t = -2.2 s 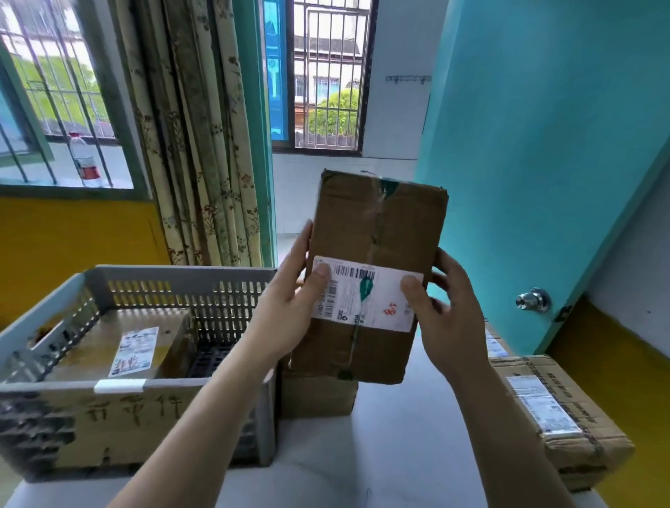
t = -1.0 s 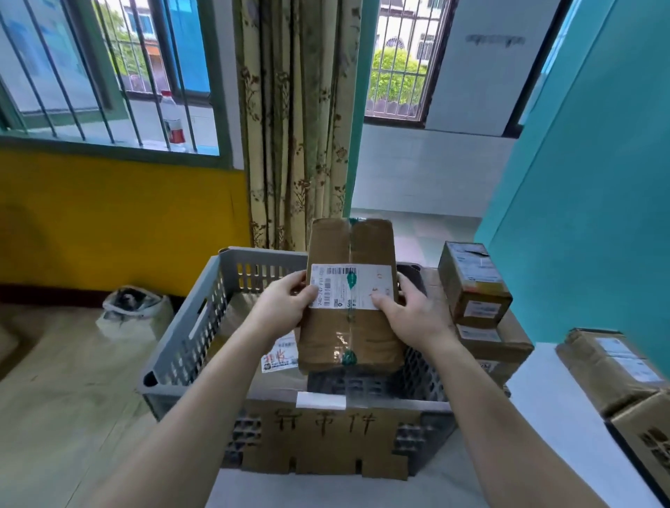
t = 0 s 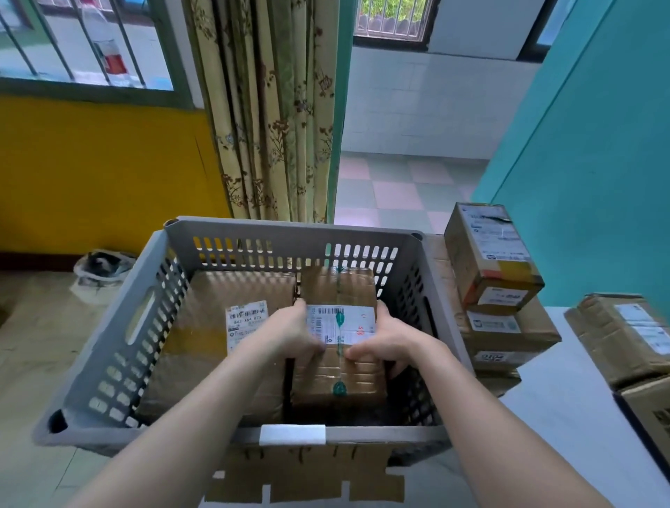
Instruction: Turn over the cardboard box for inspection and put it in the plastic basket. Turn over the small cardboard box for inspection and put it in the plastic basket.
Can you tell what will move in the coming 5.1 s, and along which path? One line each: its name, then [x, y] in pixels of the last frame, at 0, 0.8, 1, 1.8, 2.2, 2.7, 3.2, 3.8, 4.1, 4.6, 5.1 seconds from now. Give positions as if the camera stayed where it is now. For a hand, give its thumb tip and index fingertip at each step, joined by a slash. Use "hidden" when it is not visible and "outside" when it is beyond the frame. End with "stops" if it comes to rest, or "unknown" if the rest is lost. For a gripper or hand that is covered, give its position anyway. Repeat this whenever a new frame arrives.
small narrow cardboard box with yellow tape: [492, 258] [492, 258] [492, 258] [492, 258] [492, 258] [505, 258] [567, 253] outside outside outside outside
left hand: [325, 346]/[308, 315] [319, 364]/[311, 307] [319, 362]/[312, 328] [351, 300]/[331, 269] [446, 285]/[420, 261] [499, 262]/[483, 273] [556, 267]/[520, 262] outside/[623, 368] outside/[656, 436] outside outside
right hand: [347, 358]/[369, 306] [343, 380]/[372, 310] [343, 379]/[371, 309] [382, 309]/[394, 283] [534, 278]/[547, 270] [527, 267]/[508, 266] [600, 281]/[601, 265] outside outside outside outside

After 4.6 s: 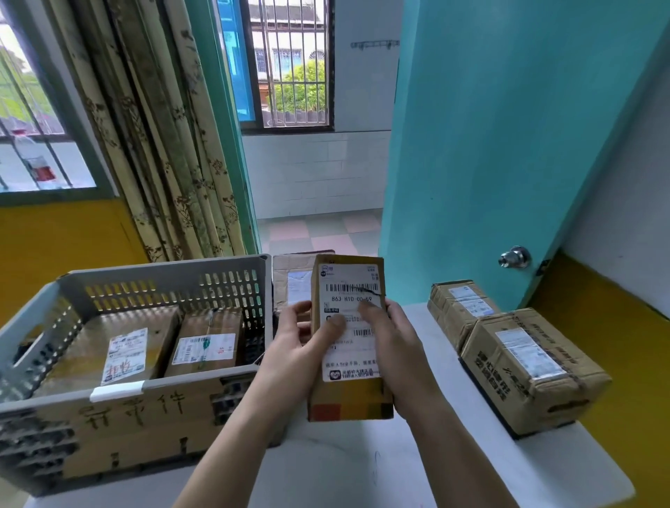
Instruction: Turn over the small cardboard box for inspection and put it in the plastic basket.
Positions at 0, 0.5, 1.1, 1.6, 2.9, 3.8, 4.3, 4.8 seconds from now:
small narrow cardboard box with yellow tape: [351, 336] [376, 338] [351, 332] [323, 327] [324, 304] [315, 286] [308, 276] [311, 282]
left hand: [342, 315]/[322, 299] [373, 317]/[347, 300] [343, 315]/[325, 300] [311, 309]/[308, 297] [308, 302]/[300, 276] [310, 304]/[306, 283] [320, 298]/[298, 279] [301, 294]/[301, 289]
right hand: [364, 299]/[361, 296] [389, 292]/[382, 293] [365, 299]/[364, 289] [344, 297]/[353, 285] [337, 290]/[341, 286] [328, 315]/[332, 283] [320, 309]/[331, 274] [330, 305]/[328, 288]

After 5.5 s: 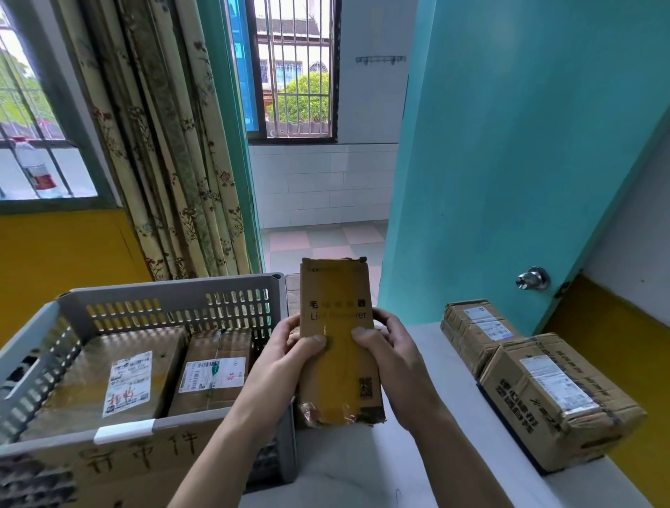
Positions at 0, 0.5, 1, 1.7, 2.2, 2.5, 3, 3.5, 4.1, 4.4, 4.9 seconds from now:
small narrow cardboard box with yellow tape: [338, 341] [339, 366] [339, 392] [327, 380] [339, 381] [333, 357] [324, 334] [313, 319] [317, 310] [330, 319] [330, 326]
left hand: [321, 336]/[316, 314] [322, 322]/[314, 302] [320, 323]/[315, 306] [318, 317]/[298, 312] [326, 337]/[309, 315] [318, 337]/[301, 305] [319, 340]/[291, 294] [309, 338]/[283, 296] [328, 345]/[289, 307] [325, 343]/[307, 318] [298, 315]/[318, 328]
right hand: [357, 325]/[360, 305] [356, 316]/[363, 298] [358, 313]/[363, 303] [361, 327]/[364, 320] [360, 321]/[356, 316] [353, 340]/[349, 316] [348, 355]/[340, 326] [336, 373]/[340, 326] [333, 369]/[345, 317] [356, 341]/[357, 325] [347, 355]/[356, 305]

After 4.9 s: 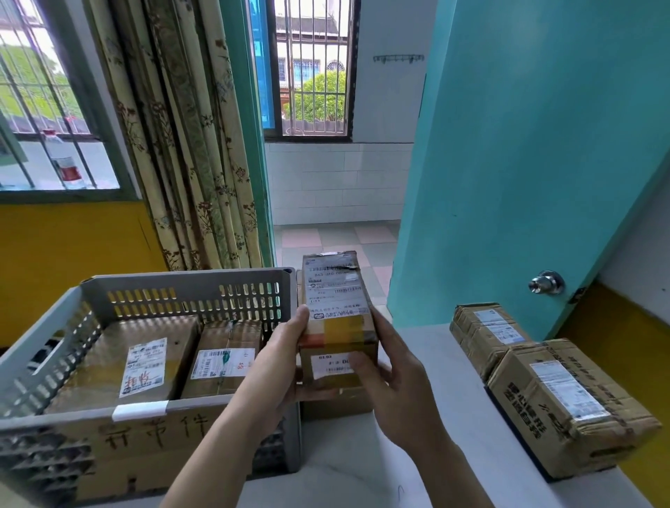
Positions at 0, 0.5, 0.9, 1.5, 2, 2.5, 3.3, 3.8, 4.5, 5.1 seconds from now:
small narrow cardboard box with yellow tape: [337, 317] [340, 319] [338, 317] [330, 313] [339, 314] [343, 341] [340, 350] [330, 312] [339, 322] [349, 305]
left hand: [306, 306]/[325, 320] [329, 326]/[323, 320] [326, 323]/[323, 318] [321, 324]/[317, 311] [323, 331]/[312, 306] [327, 336]/[312, 312] [328, 340]/[314, 301] [317, 331]/[307, 304] [325, 334]/[321, 311] [334, 325]/[325, 303]
right hand: [353, 346]/[363, 298] [363, 336]/[362, 301] [359, 335]/[364, 295] [349, 343]/[360, 296] [362, 333]/[364, 305] [363, 335]/[369, 309] [372, 312]/[368, 306] [355, 325]/[354, 301] [360, 335]/[366, 295] [354, 348]/[375, 297]

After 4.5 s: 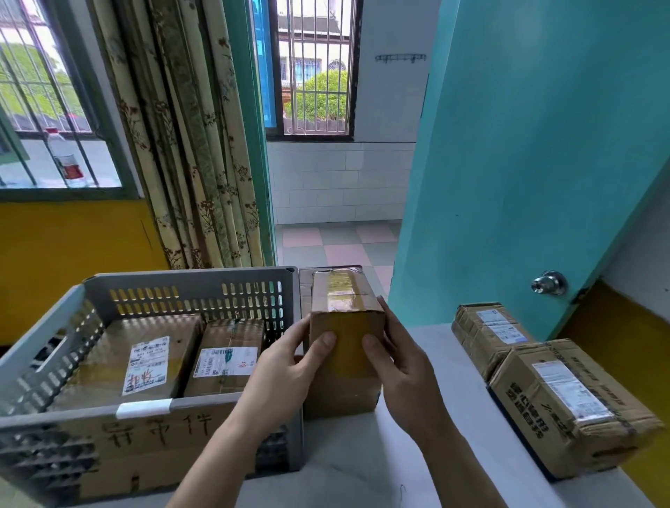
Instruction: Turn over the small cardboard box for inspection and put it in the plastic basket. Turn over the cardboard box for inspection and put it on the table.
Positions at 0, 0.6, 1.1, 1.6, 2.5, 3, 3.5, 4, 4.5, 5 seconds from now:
small narrow cardboard box with yellow tape: [347, 323] [351, 304] [383, 321] [358, 333] [157, 312] [116, 333] [116, 331] [101, 330] [95, 330] [95, 330]
left hand: [331, 335]/[327, 311] [341, 325]/[331, 303] [362, 343]/[357, 297] [350, 327]/[339, 319] [110, 303]/[118, 282] [85, 330]/[89, 313] [89, 322]/[90, 311] [90, 313]/[90, 301] [193, 290]/[193, 278] [314, 305]/[308, 297]
right hand: [366, 335]/[372, 296] [360, 348]/[381, 298] [412, 324]/[416, 304] [383, 345]/[396, 315] [130, 325]/[151, 286] [89, 346]/[121, 305] [80, 342]/[119, 308] [96, 321]/[140, 299] [218, 284]/[234, 275] [351, 292]/[362, 284]

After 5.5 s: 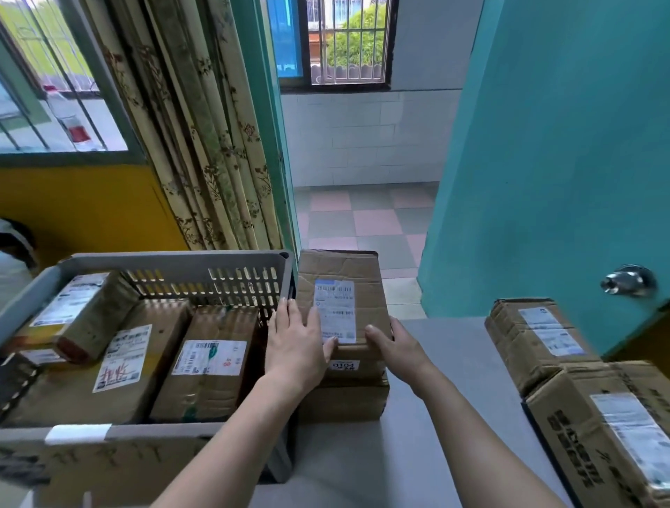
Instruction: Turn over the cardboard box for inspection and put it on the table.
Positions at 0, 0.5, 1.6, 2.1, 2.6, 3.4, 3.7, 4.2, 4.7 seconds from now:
plain cardboard box with blue-and-white label: [341, 312] [360, 295] [352, 333] [360, 425] outside outside outside [418, 504] outside
left hand: [333, 332]/[311, 301] [330, 310]/[310, 275] [292, 348]/[301, 324] [299, 407]/[305, 396] [318, 456]/[305, 475] outside/[389, 480] outside/[345, 454] [350, 483]/[340, 465] [361, 477]/[359, 467]
right hand: [368, 323]/[371, 317] [392, 308]/[389, 302] [409, 369]/[414, 347] [447, 463]/[451, 433] outside/[495, 478] outside/[552, 506] outside [514, 483]/[507, 465] [516, 489]/[499, 493]

